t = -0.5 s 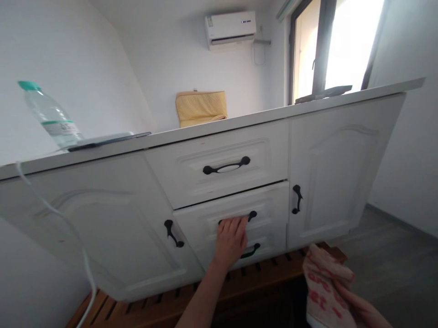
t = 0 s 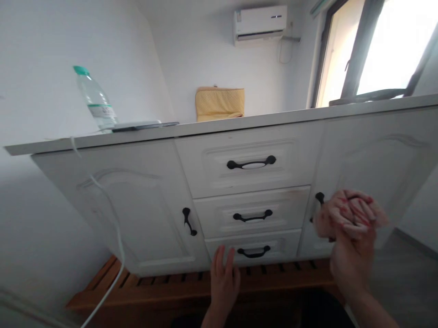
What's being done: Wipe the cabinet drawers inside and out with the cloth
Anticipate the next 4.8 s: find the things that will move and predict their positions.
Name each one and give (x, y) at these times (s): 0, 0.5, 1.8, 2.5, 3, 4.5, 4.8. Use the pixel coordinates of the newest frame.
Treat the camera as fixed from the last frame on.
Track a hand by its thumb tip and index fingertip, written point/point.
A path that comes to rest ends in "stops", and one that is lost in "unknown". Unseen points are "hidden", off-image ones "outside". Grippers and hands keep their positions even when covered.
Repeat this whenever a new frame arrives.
pink cloth with red pattern: hidden (245, 204) hidden (209, 219) (210, 225) outside outside

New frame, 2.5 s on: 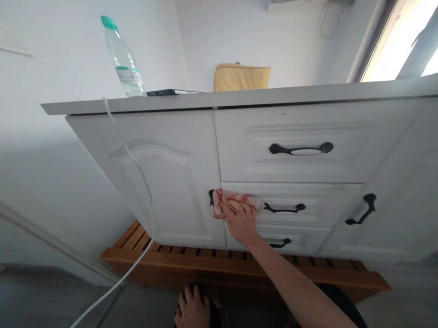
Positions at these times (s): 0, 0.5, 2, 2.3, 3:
pink cloth with red pattern: (234, 203) (234, 209) outside outside outside
white drawer with black handle: (275, 241) (275, 241) (273, 237) (273, 241) (293, 316)
left hand: (199, 296)/(196, 286) (202, 292)/(198, 286) (276, 256)/(280, 241) (275, 259)/(280, 244) outside
right hand: (227, 210)/(220, 201) (229, 219)/(222, 211) outside/(324, 321) outside/(355, 316) outside

